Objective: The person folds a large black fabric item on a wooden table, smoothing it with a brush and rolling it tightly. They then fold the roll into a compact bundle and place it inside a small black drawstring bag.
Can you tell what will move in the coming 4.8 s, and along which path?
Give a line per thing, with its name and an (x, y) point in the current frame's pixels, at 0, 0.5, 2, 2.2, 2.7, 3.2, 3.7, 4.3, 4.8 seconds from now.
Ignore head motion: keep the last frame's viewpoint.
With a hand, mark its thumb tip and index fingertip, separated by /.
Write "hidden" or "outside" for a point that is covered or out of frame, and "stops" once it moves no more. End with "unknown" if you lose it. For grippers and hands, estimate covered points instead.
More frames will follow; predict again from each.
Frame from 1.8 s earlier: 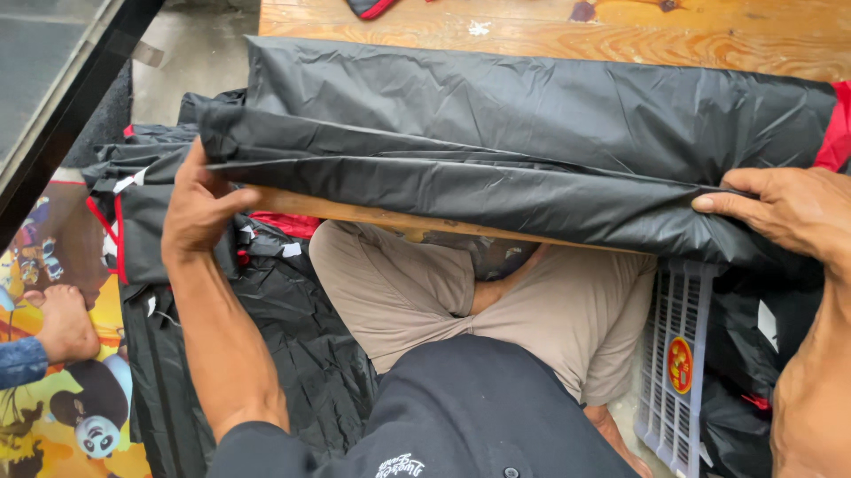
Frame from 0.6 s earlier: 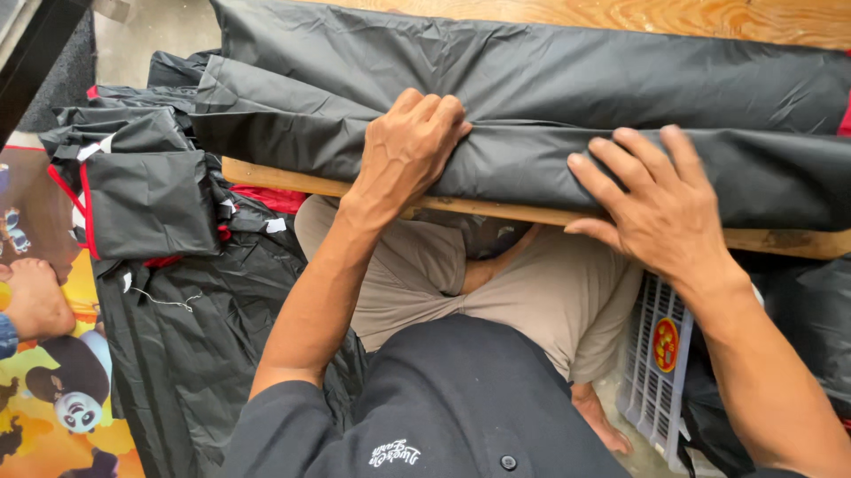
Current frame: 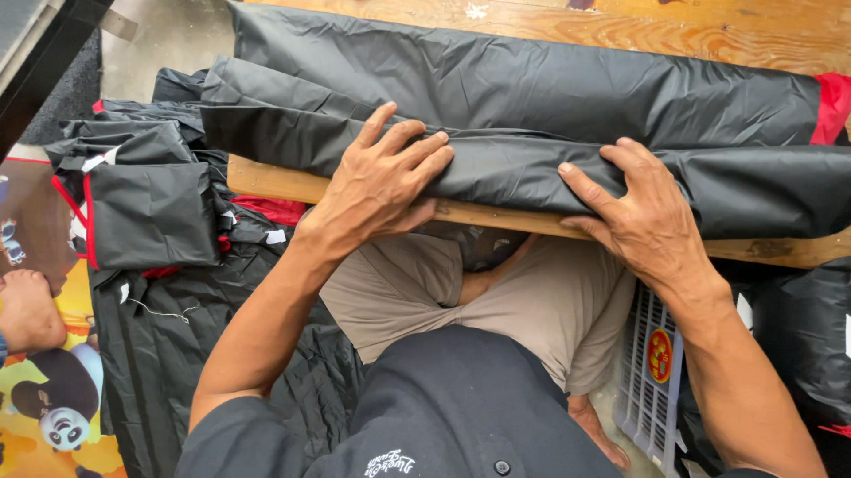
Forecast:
large black fabric with red trim: (532, 130) (538, 123) (534, 115) (528, 134) (527, 124) (537, 116) (533, 114) (527, 119) (514, 120)
left hand: (431, 204)/(447, 159) (437, 158)/(419, 144) (410, 212)/(395, 140) (405, 215)/(412, 117) (402, 167)/(374, 110) (382, 124)/(364, 92) (302, 87)/(295, 89) (318, 110)/(333, 94) (367, 149)/(366, 152)
right hand: (567, 223)/(569, 177) (654, 221)/(638, 163) (645, 235)/(673, 168) (639, 258)/(687, 148) (681, 201)/(718, 168) (653, 163)/(699, 124) (669, 146)/(709, 133) (656, 149)/(711, 115) (701, 239)/(695, 174)

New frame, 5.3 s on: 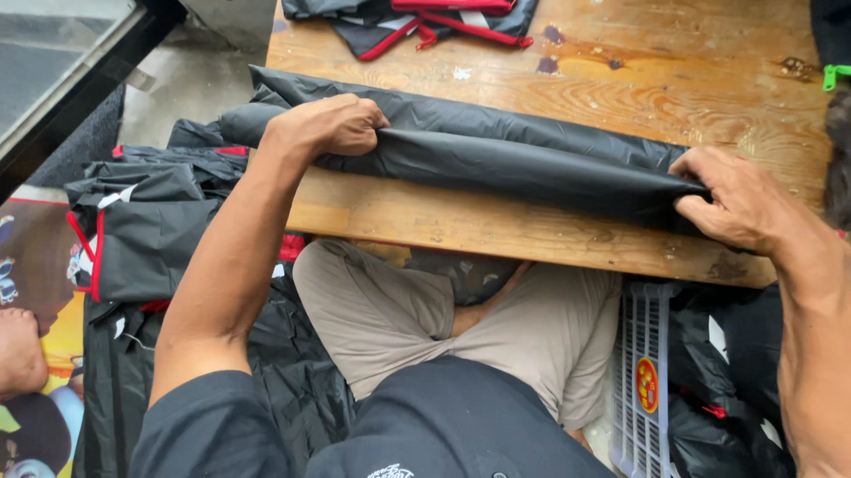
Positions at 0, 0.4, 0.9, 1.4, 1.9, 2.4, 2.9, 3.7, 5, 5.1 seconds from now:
large black fabric with red trim: (499, 157) (503, 154) (513, 140) (511, 162) (502, 163) (503, 160) (508, 164) (510, 166) (522, 161) (515, 165)
left hand: (359, 138)/(383, 149) (364, 135)/(337, 133) (386, 87)/(376, 88) (367, 128)/(333, 123) (340, 114)/(383, 76) (532, 159)/(522, 138) (520, 156)/(526, 118) (515, 161)/(518, 123) (334, 82)/(311, 33) (499, 116)/(497, 71)
right hand: (692, 211)/(680, 187) (670, 214)/(692, 194) (669, 167)/(692, 162) (694, 177)/(675, 152) (642, 171)/(680, 156) (630, 147)/(665, 118) (540, 170)/(569, 127) (526, 143)/(558, 109) (533, 150)/(564, 113) (533, 150)/(565, 113)

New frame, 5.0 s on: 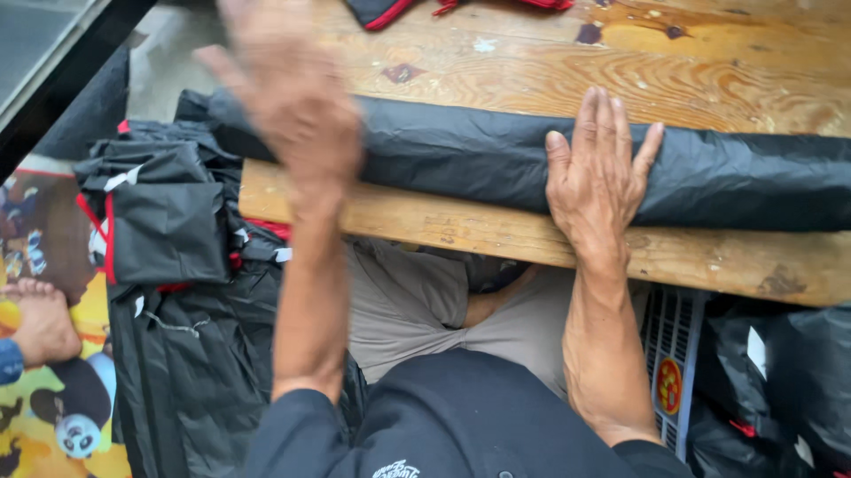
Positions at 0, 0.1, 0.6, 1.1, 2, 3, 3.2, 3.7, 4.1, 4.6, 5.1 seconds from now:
large black fabric with red trim: (539, 159) (531, 162) (525, 154) (513, 151) (520, 158) (528, 162) (523, 164) (523, 165) (517, 164) (556, 173) (542, 170)
left hand: (319, 63)/(289, 2) (514, 104)/(515, 48) (514, 123)/(526, 78) (515, 118)/(523, 76) (511, 114)/(492, 111) (515, 116)/(502, 116) (515, 118)/(504, 118) (515, 123)/(506, 105) (300, 80)/(287, 45) (434, 101)/(463, 39) (597, 188)/(606, 137)
right hand: (553, 143)/(594, 98) (553, 143)/(595, 99) (487, 191)/(531, 129) (818, 169)/outside (646, 152)/(688, 153) (684, 152)/(727, 123) (767, 153)/(803, 136) (539, 145)/(581, 99) (548, 147)/(584, 104) (541, 163)/(572, 121) (599, 165)/(630, 126)

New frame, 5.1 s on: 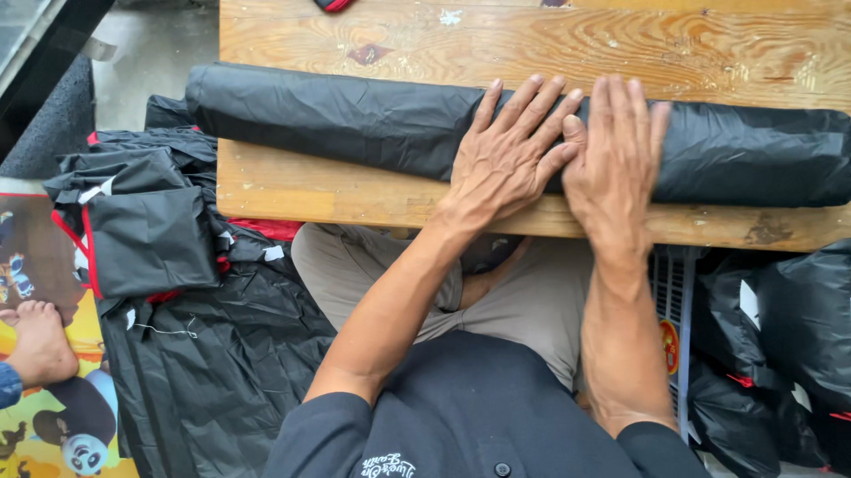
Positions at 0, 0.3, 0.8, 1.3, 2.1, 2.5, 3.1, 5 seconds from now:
large black fabric with red trim: (519, 141) (510, 135) (512, 125) (501, 129) (524, 125) (519, 124) (508, 117) (507, 145)
left hand: (575, 153)/(579, 99) (558, 144)/(569, 93) (545, 141)/(561, 87) (555, 139)/(566, 85) (573, 136)/(584, 83) (569, 141)/(580, 87) (513, 153)/(534, 96) (532, 193)/(551, 154)
right hand: (574, 129)/(603, 87) (702, 97)/(745, 66) (541, 114)/(577, 69) (828, 82)/outside (708, 87)/(764, 45) (608, 135)/(616, 79) (591, 153)/(611, 104) unknown

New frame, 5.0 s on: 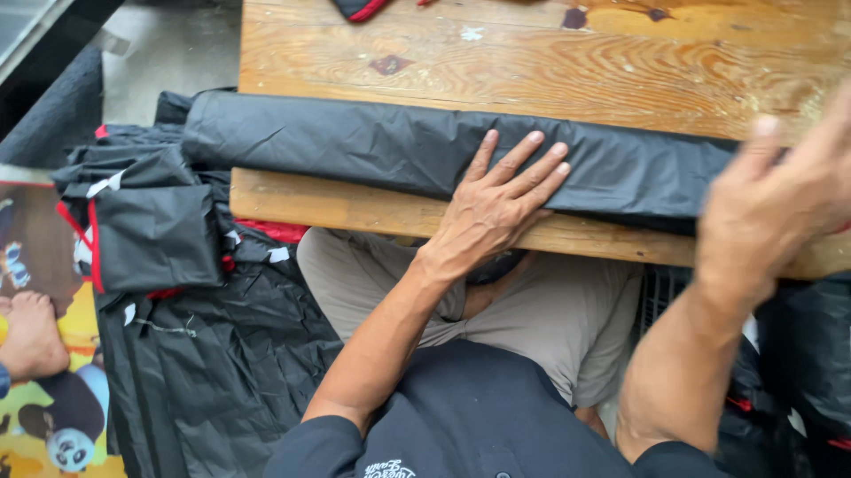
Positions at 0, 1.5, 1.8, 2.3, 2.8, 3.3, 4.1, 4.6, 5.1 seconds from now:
large black fabric with red trim: (525, 162) (527, 167) (516, 165) (513, 164) (504, 165) (519, 167) (423, 158) (410, 159) (417, 167)
left hand: (547, 211)/(569, 174) (541, 143)/(526, 93) (526, 139)/(523, 93) (556, 151)/(556, 104) (617, 251)/(634, 180) (605, 257)/(627, 180) (551, 291)/(548, 256) (489, 253)/(466, 249) (431, 192)/(416, 133)

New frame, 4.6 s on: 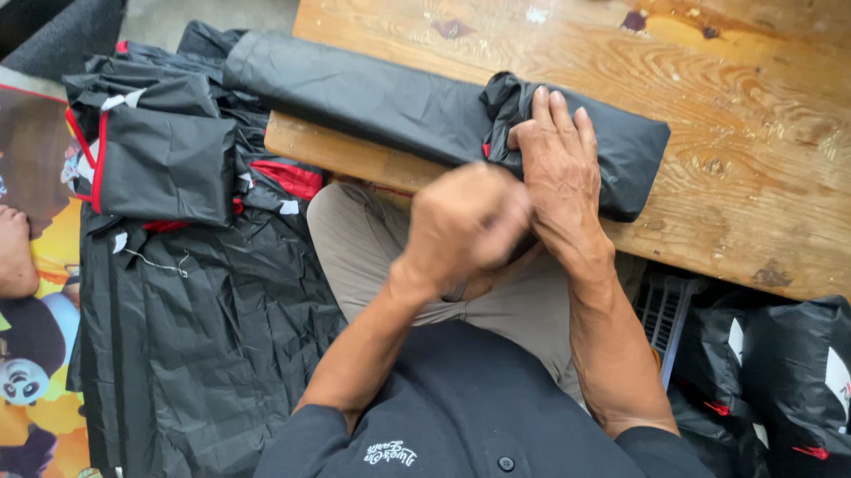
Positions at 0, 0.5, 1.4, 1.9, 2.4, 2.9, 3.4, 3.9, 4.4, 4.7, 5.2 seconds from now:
large black fabric with red trim: (463, 125) (474, 131) (471, 125) (463, 126) (462, 130) (459, 124) (464, 118) (471, 114) (612, 115) (631, 132) (619, 144)
left hand: (533, 222)/(510, 216) (487, 155)/(484, 95) (531, 144)/(522, 94) (526, 144)/(520, 93) (524, 144)/(519, 94) (447, 173)/(401, 173) (450, 139)/(415, 141) (459, 132)/(413, 119) (553, 95)/(552, 73) (585, 90)/(545, 111) (599, 96)/(547, 120)
right hand: (518, 178)/(519, 158) (495, 178)/(506, 146) (582, 127)/(616, 89) (539, 126)/(564, 81) (537, 133)/(556, 88) (505, 142)/(524, 104) (508, 143)/(528, 104) (508, 144)/(527, 104) (556, 133)/(596, 75) (647, 119)/(674, 56) (736, 203)/(784, 161)

